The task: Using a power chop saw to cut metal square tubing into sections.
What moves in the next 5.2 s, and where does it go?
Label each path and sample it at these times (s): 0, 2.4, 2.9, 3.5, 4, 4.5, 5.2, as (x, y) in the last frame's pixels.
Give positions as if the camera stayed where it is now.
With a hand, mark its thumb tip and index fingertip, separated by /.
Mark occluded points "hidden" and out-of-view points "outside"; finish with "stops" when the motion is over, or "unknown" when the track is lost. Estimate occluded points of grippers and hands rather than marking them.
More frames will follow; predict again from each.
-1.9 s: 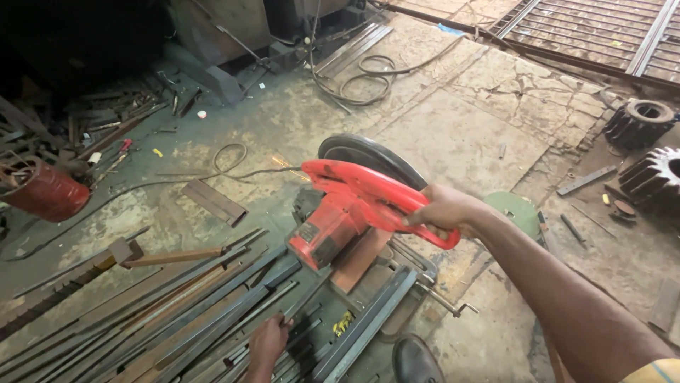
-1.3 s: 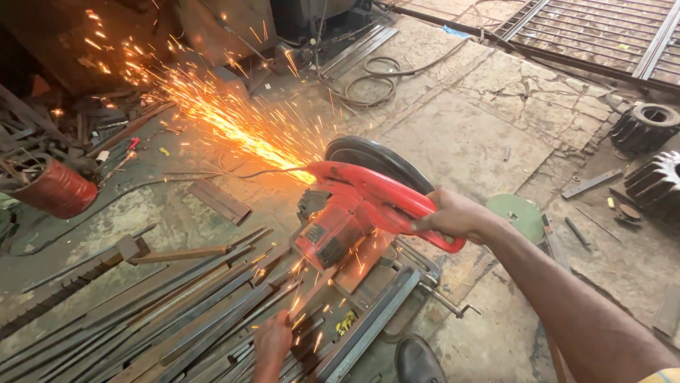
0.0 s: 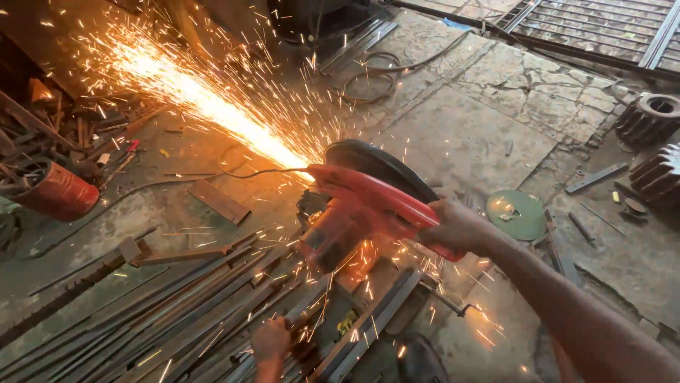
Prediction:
red chop saw: (363, 204) (339, 169) (339, 169) (310, 176) (315, 175) (320, 184) (352, 212)
grey square metal tube: (303, 304) (389, 226) (344, 266) (303, 303) (308, 299) (306, 301) (298, 312)
right hand: (420, 239)/(418, 225) (325, 265)/(328, 253) (314, 277)/(318, 270) (336, 147)/(333, 120) (344, 150)/(333, 120) (352, 170)/(348, 134) (400, 242)/(407, 241)

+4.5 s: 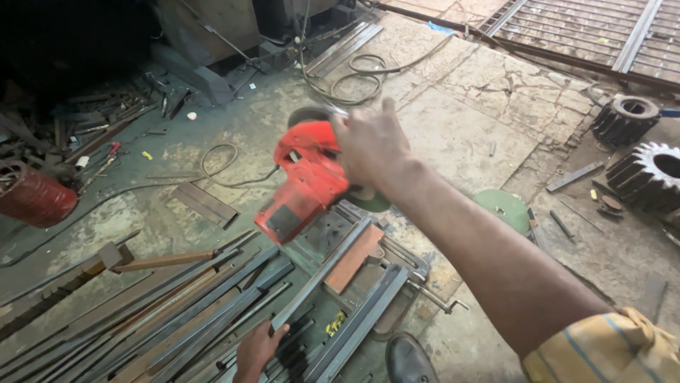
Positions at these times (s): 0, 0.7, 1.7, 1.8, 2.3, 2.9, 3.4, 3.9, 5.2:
red chop saw: (317, 173) (348, 204) (353, 206) (354, 205) (353, 208) (352, 211) (349, 210) (342, 212) (313, 187)
grey square metal tube: (302, 298) (294, 308) (294, 309) (294, 307) (294, 311) (292, 313) (293, 311) (293, 308) hidden
right hand: (348, 158)/(344, 122) (397, 232)/(403, 231) (401, 234)/(405, 227) (403, 236)/(405, 227) (400, 244)/(403, 228) (403, 245)/(403, 231) (399, 248)/(401, 234) (364, 215)/(388, 207) unknown

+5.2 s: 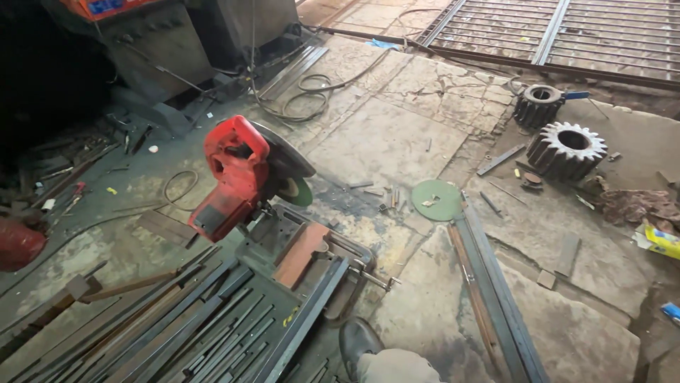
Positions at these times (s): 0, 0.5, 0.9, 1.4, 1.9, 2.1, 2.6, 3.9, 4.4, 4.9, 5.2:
red chop saw: (242, 172) (242, 172) (242, 172) (242, 172) (228, 174) (229, 177) (231, 175) (234, 178) (270, 197) (278, 203) (278, 204)
grey square metal tube: hidden hidden (500, 288) (344, 207) stops
grey square metal tube: (300, 321) (300, 321) (300, 321) (305, 325) (307, 328) (284, 326) (252, 314) (268, 302) (264, 299) (261, 305) (260, 304)

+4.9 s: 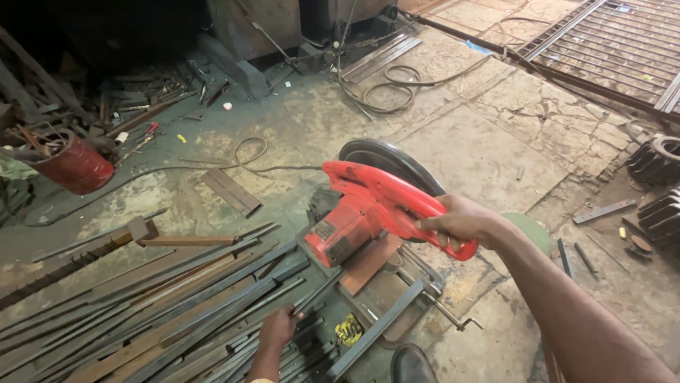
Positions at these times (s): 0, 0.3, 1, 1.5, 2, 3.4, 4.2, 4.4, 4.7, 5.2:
left hand: (302, 313)/(292, 310) (301, 314)/(292, 310) (301, 315)/(291, 315) (300, 314)/(291, 313) (298, 319)/(287, 319) (291, 325)/(285, 324) (284, 316)/(283, 320) stops
right hand: (418, 226)/(421, 225) (418, 227)/(420, 224) (417, 228)/(420, 227) (418, 228)/(421, 228) (422, 229)/(429, 233) (431, 235)/(431, 232) (430, 242)/(437, 234) stops

